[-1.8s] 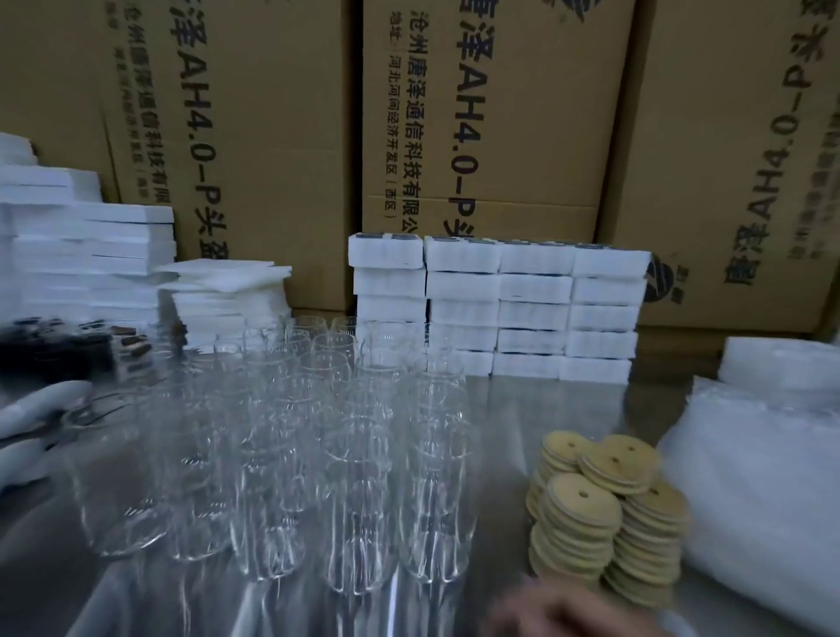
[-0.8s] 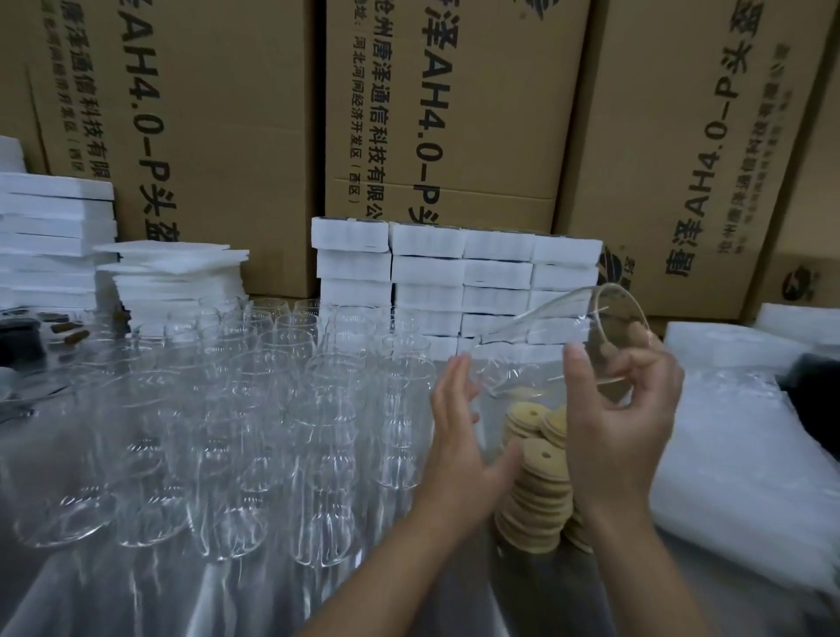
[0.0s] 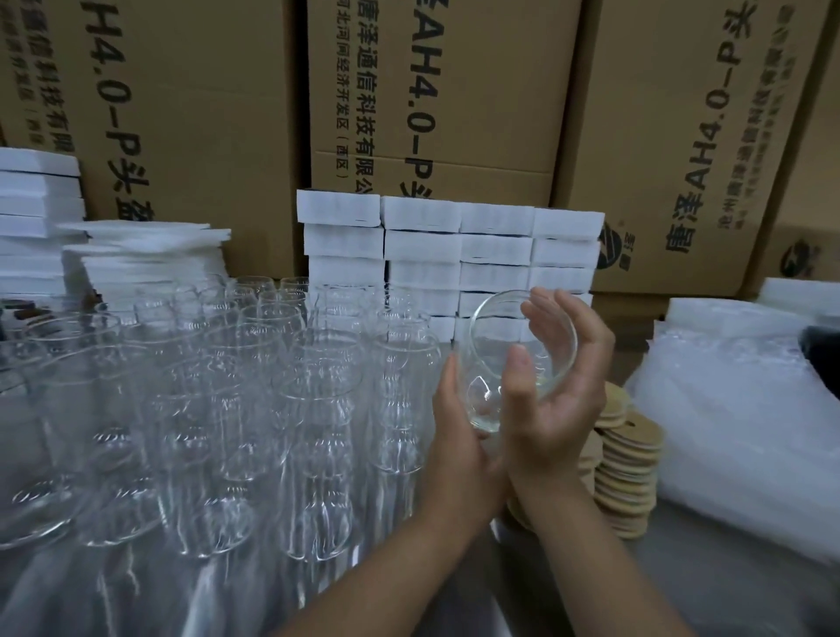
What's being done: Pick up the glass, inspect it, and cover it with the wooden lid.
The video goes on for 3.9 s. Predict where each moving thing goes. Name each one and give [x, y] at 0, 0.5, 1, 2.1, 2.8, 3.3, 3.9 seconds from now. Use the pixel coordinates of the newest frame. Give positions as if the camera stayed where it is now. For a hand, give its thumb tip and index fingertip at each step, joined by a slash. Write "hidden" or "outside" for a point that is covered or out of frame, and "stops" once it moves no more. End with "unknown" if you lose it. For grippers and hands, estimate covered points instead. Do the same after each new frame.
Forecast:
clear drinking glass: [514, 357] [493, 351] [483, 362] [500, 386] [519, 403] [514, 391] [553, 355]
left hand: [536, 421]/[463, 352] [512, 427]/[457, 378] [512, 410]/[471, 380] [525, 431]/[473, 339] [536, 448]/[488, 364] [522, 438]/[482, 367] [548, 461]/[507, 344]
right hand: [519, 340]/[555, 293] [497, 353]/[526, 307] [492, 363]/[512, 316] [535, 340]/[498, 339] [462, 407]/[497, 355] [452, 449]/[477, 329] [645, 338]/[654, 326]

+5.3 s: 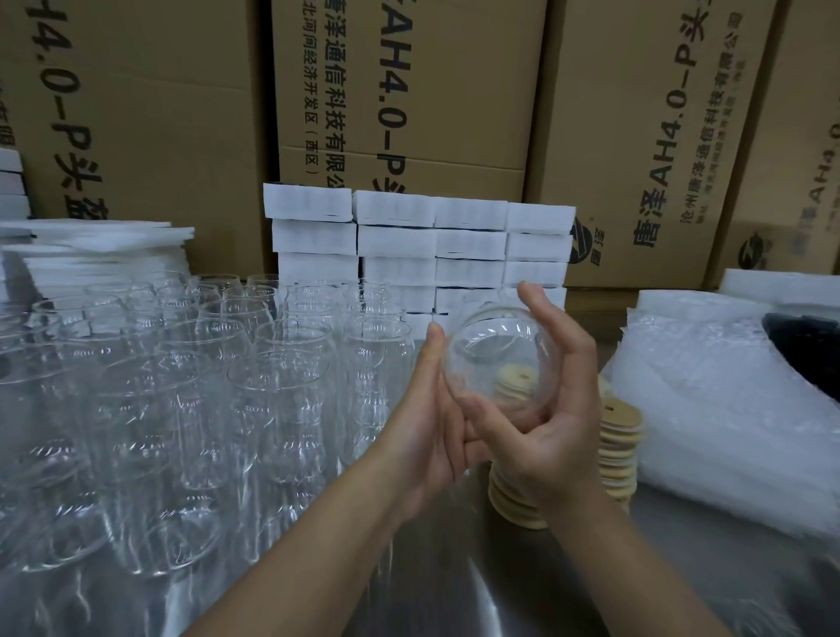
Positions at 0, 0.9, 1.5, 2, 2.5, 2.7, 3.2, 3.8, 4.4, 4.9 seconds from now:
clear drinking glass: [499, 361] [520, 369] [518, 375] [516, 375] [515, 368] [511, 325] [520, 307] [542, 318] [551, 328] [559, 337]
left hand: [446, 319]/[527, 348] [475, 340]/[548, 397] [479, 349]/[543, 407] [477, 349]/[544, 405] [468, 349]/[542, 395] [469, 349]/[491, 326] [524, 386]/[481, 293] [537, 411]/[476, 329] [544, 423]/[471, 323] [542, 411]/[494, 344]
right hand: [466, 381]/[529, 292] [495, 366]/[536, 311] [521, 341]/[541, 317] [538, 338]/[540, 315] [578, 340]/[542, 313] [547, 369]/[549, 298] [523, 359]/[570, 278] [558, 327]/[587, 270] [570, 332]/[598, 291] [573, 331]/[623, 291]

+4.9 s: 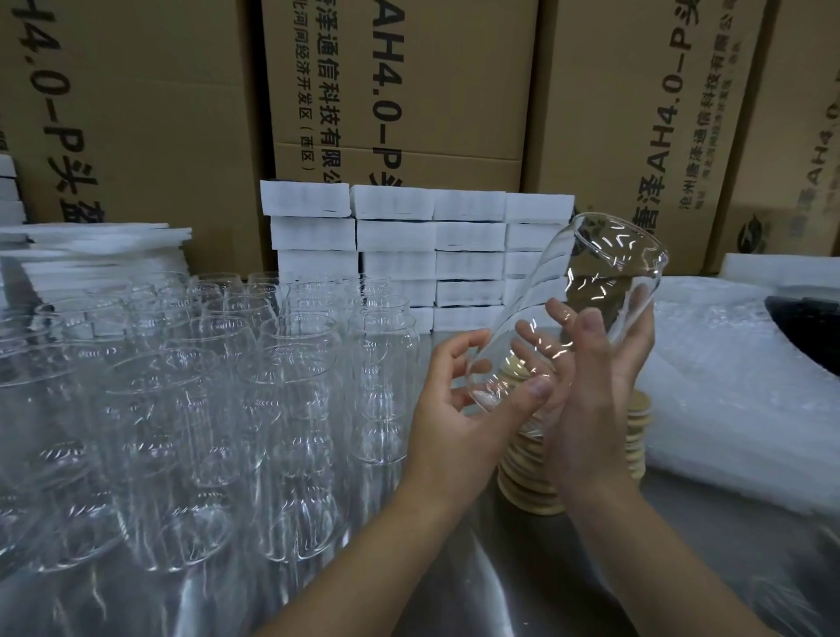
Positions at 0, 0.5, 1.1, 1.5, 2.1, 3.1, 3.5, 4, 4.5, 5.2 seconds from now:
clear drinking glass: [567, 322] [570, 326] [547, 322] [548, 330] [476, 337] [489, 332] [503, 345] [501, 357] [498, 354] [494, 342]
round wooden lid: hidden hidden hidden hidden [579, 368] [578, 273] [578, 268] [539, 286] [524, 285] [513, 270]
bubble wrap bag: [732, 384] [732, 384] [732, 384] [732, 384] [732, 384] [732, 384] [732, 384] [732, 384] [732, 384] [713, 369]
left hand: [553, 395]/[502, 331] [523, 348]/[526, 358] [471, 332]/[529, 354] [477, 322]/[514, 350] [521, 377]/[462, 309] [532, 397]/[450, 309] [541, 413]/[462, 316] [544, 428]/[463, 324] [539, 415]/[455, 321] [536, 400]/[448, 315]
right hand: [581, 315]/[629, 275] [576, 312]/[588, 284] [562, 323]/[560, 280] [570, 311]/[562, 276] [546, 338]/[562, 322] [573, 266]/[591, 256] [586, 272]/[583, 266] [545, 293]/[529, 277] [533, 292]/[504, 268] [695, 334]/[708, 340]

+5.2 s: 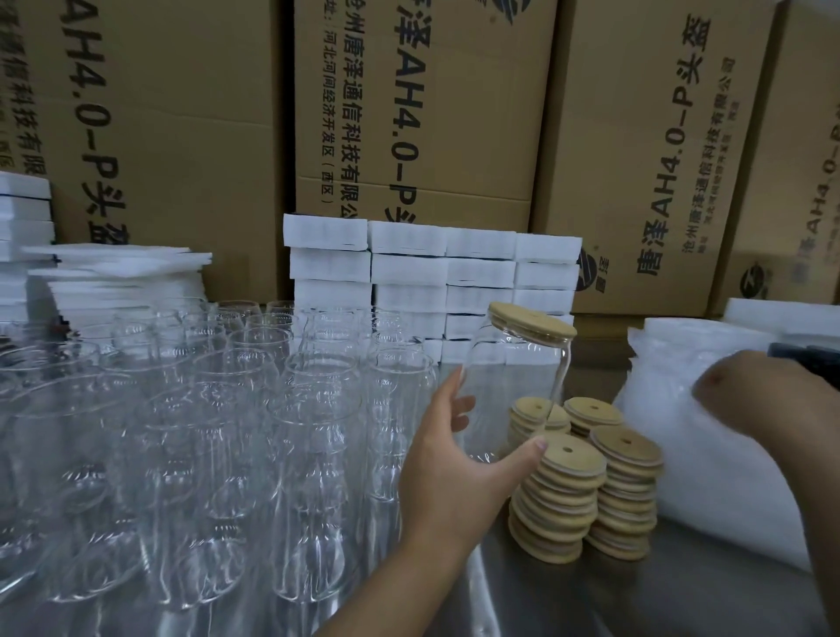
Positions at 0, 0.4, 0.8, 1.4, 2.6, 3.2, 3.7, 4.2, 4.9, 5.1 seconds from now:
clear drinking glass: [512, 390] [485, 369] [471, 354] [461, 348] [558, 360] [578, 350] [572, 359] [560, 366] [491, 384] [465, 389]
round wooden lid: [532, 322] [488, 275] [468, 253] [442, 258] [629, 302] [685, 316] [651, 322] [658, 321] [496, 306] [452, 317]
bubble wrap bag: [722, 420] [580, 405] [535, 422] [518, 427] [522, 399] [535, 385] [532, 383] [518, 389] [494, 428] [480, 440]
left hand: [554, 451]/[467, 360] [534, 412]/[452, 336] [526, 396]/[445, 320] [528, 392]/[440, 321] [554, 430]/[470, 321] [456, 372]/[448, 348] [483, 375]/[479, 338] [560, 439]/[433, 325] [555, 431]/[445, 318] [526, 399]/[411, 317]
right hand: [704, 385]/[716, 391] [541, 332]/[540, 343] [515, 397]/[505, 390] [510, 394]/[488, 382] [531, 387]/[562, 326] [548, 372]/[588, 314] [531, 379]/[552, 329] [534, 383]/[579, 325] [507, 397]/[491, 327] [502, 430]/[505, 317]

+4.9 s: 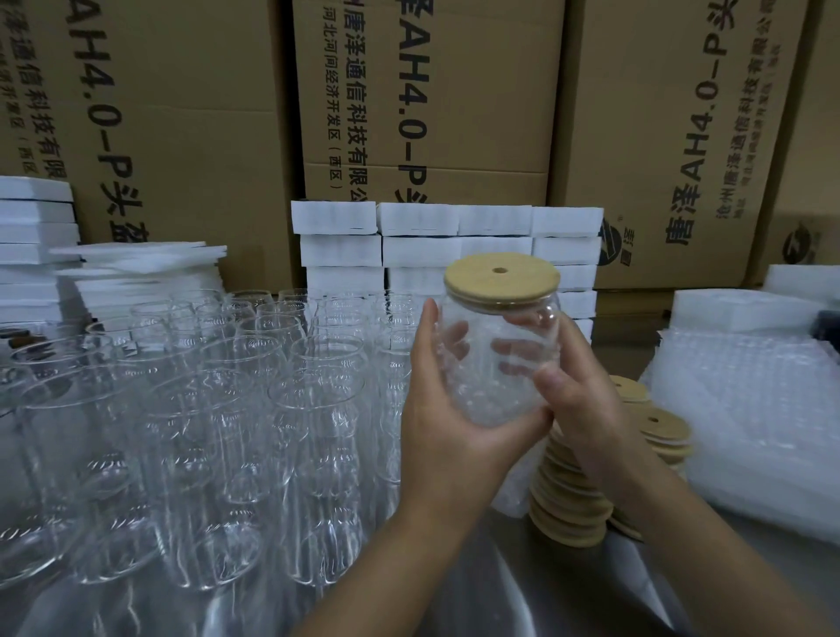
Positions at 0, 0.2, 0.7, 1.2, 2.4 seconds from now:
clear drinking glass: [499, 361] [471, 367] [505, 380] [531, 380] [512, 318]
round wooden lid: [501, 277] [455, 291] [514, 303] [547, 303] [519, 276]
bubble wrap bag: [501, 407] [487, 420] [505, 406] [534, 367] [511, 307]
left hand: [568, 408]/[448, 292] [535, 375]/[410, 293] [533, 385]/[440, 296] unknown
right hand: [514, 373]/[500, 302] [513, 409]/[513, 290] [489, 406]/[509, 311] [529, 355]/[572, 278] [495, 303]/[530, 282]

